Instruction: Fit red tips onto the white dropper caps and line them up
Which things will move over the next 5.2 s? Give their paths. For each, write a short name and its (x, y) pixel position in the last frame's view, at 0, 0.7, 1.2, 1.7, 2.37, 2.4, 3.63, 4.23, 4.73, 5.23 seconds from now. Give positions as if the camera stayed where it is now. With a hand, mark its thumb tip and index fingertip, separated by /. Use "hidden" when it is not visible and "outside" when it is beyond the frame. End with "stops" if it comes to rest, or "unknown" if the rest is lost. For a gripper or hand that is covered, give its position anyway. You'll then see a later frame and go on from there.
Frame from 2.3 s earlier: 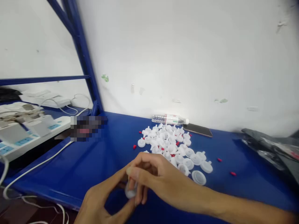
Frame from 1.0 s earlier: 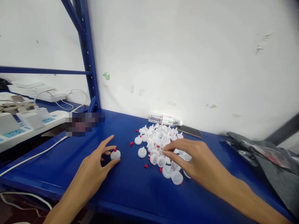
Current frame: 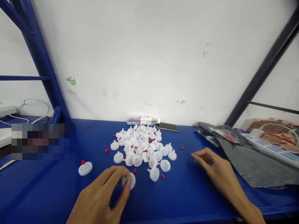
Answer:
white dropper cap: (129, 181) (123, 193) (89, 180) (88, 171) stops
white dropper cap: (154, 174) (154, 174) (154, 174) (159, 168) (150, 171) (150, 171) hidden (98, 175) (98, 161) (98, 161)
white dropper cap: (165, 166) (165, 166) (165, 166) (165, 166) (165, 166) (165, 166) (165, 166) (166, 162) (127, 187) (129, 186)
small red tip: hidden (122, 189) (86, 174) (87, 165) stops
small red tip: hidden hidden (122, 172) (122, 172) (123, 171) (124, 172) hidden (95, 169) (97, 155) (97, 155)
left hand: (129, 180)/(130, 176) (126, 194)/(125, 167) (92, 177)/(91, 158) (111, 184)/(115, 168) (120, 174)/(125, 171) (120, 175)/(126, 172) unknown
right hand: (194, 155)/(193, 156) (125, 187)/(118, 191) (160, 156)/(158, 156) (159, 172)/(159, 163) (149, 179)/(145, 166) (148, 180)/(145, 168) (164, 159)/(162, 154) (169, 162)/(164, 159) (153, 183)/(152, 179) (165, 172)/(164, 179)

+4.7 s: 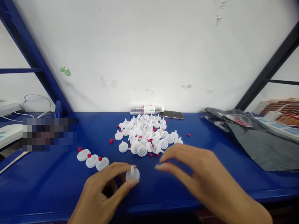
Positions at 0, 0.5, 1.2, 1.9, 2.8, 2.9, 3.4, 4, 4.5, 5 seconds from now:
white dropper cap: (133, 175) (135, 174) (135, 176) (136, 180) (93, 161) stops
white dropper cap: (157, 149) (157, 149) (157, 149) (157, 149) (157, 148) (157, 149) (137, 184) (136, 173) (138, 172) (139, 171)
small red tip: hidden hidden (133, 172) hidden (89, 156) stops
small red tip: hidden hidden hidden hidden hidden hidden (154, 154) hidden hidden (148, 157)
left hand: (137, 178)/(137, 172) (137, 178)/(138, 168) (135, 180)/(132, 151) (132, 174)/(140, 170) (92, 155)/(92, 155) (91, 154)/(91, 151) (137, 186)/(139, 174) (136, 175)/(138, 167) (139, 175)/(141, 166) (139, 176)/(143, 166)
right hand: (160, 172)/(158, 167) (172, 160)/(170, 166) (135, 173)/(126, 176) (136, 175)/(133, 175) (157, 153)/(157, 144) (158, 152)/(157, 144) (140, 195)/(130, 166) (159, 154)/(158, 158) (164, 154)/(162, 161) (155, 155)/(147, 159)

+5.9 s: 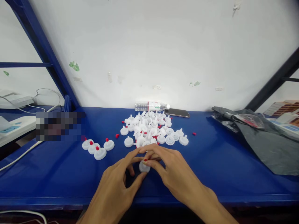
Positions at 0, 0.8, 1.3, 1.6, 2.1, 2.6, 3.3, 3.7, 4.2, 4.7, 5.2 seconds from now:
white dropper cap: (144, 166) (112, 156) (100, 151) stops
white dropper cap: hidden (147, 146) (141, 167) (129, 174) (132, 166) (130, 163) (140, 170) (141, 174) (86, 153) (83, 155) (83, 155)
white dropper cap: (170, 140) (170, 140) (170, 140) (170, 140) (170, 140) (170, 140) (170, 140) (170, 140) (170, 140) (172, 148) (136, 167)
small red tip: (145, 160) hidden hidden (96, 146) stops
small red tip: hidden hidden hidden (148, 166) (137, 165) (138, 165) (139, 165) hidden hidden hidden (79, 149)
left hand: (143, 169)/(143, 148) (107, 153)/(109, 150) unknown
right hand: (148, 160)/(138, 156) (151, 156)/(144, 140) (149, 168)/(141, 162) (152, 167)/(149, 164) (143, 170)/(139, 165) (144, 163)/(141, 165) (140, 165)/(132, 164) (144, 168)/(140, 160) (178, 136)/(175, 130) (172, 147)/(172, 147) (146, 179)/(141, 171)

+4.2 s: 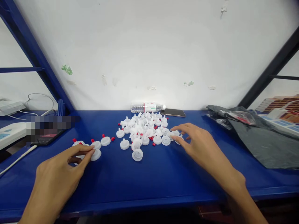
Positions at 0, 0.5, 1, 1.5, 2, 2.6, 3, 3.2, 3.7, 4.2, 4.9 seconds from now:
white dropper cap: (166, 141) (168, 149) (130, 170) (132, 174) (135, 174) (134, 174) (138, 171) (137, 177) (105, 159) (100, 158) (95, 157)
white dropper cap: (179, 140) (179, 140) (179, 140) (179, 140) (179, 140) (179, 140) (179, 140) (179, 140) (179, 140) (166, 163) (147, 171)
small red tip: (154, 145) (154, 145) (154, 145) hidden hidden (136, 168) (137, 169) (128, 165) (111, 159) (96, 153) (92, 152)
left hand: (89, 150)/(93, 150) (93, 153)/(92, 143) (134, 175)/(135, 162) (134, 177)/(135, 162) (135, 176)/(135, 156) (131, 177)/(135, 164) (132, 172)/(136, 170) (132, 174)/(138, 170) (102, 156)/(102, 157) (94, 153)/(95, 145) (143, 187)/(155, 172)
right hand: (173, 136)/(170, 131) (168, 147)/(168, 147) (141, 182)/(136, 174) (158, 150)/(155, 151) (146, 156)/(138, 157) (135, 170)/(129, 172) (135, 177)/(133, 178) (136, 185)/(137, 182) (182, 135)/(180, 133) (166, 158)/(166, 164) (191, 134)/(186, 127)

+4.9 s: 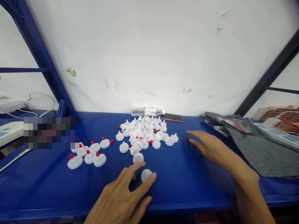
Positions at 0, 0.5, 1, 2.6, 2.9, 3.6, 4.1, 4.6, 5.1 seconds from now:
white dropper cap: (146, 175) (138, 176) (140, 181) (101, 165) stops
white dropper cap: (170, 141) (170, 141) (170, 141) (165, 156) (133, 187) (132, 180) (131, 177) (136, 179) (137, 182)
small red tip: (188, 139) (187, 141) (143, 173) (99, 159) stops
small red tip: hidden hidden hidden hidden hidden (151, 143) (148, 149) (144, 158) (139, 175)
left hand: (142, 191)/(154, 176) (133, 182)/(142, 180) (136, 183)/(129, 189) (127, 185)/(128, 176) (137, 186)/(139, 185) (131, 183)/(133, 168) (132, 180)/(134, 170) (133, 184)/(136, 163) (133, 187)/(137, 162)
right hand: (190, 139)/(185, 133) (185, 144)/(182, 142) (141, 174)/(131, 174) (161, 157)/(161, 154) (132, 199)/(120, 187) (161, 151)/(155, 143) (155, 153)/(156, 157) (147, 160)/(141, 162) (136, 180)/(133, 177)

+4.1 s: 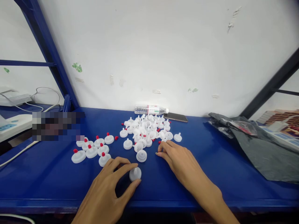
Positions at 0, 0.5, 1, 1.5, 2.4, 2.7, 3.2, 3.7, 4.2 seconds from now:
white dropper cap: (135, 174) (140, 176) (142, 178) (130, 170) (108, 160) stops
white dropper cap: (178, 138) (178, 138) (178, 138) (178, 138) (144, 170) (134, 175) (135, 175) stops
small red tip: (153, 146) (149, 155) (144, 172) (131, 166) (101, 154) stops
small red tip: hidden hidden hidden hidden (156, 142) (156, 142) (157, 140) (155, 159) hidden
left hand: (136, 176)/(138, 166) (137, 180)/(139, 160) (138, 183)/(142, 158) (127, 168)/(133, 165) (140, 183)/(140, 159) (136, 179)/(139, 167) (135, 177)/(140, 167) (136, 178)/(137, 160) (136, 177)/(136, 155)
right hand: (159, 151)/(160, 155) (152, 157)/(146, 158) (140, 176)/(138, 173) (157, 157)/(153, 149) (151, 164)/(149, 166) (153, 156)/(148, 151) (159, 142)/(158, 142) (152, 153)/(150, 154) (137, 169)/(129, 174)

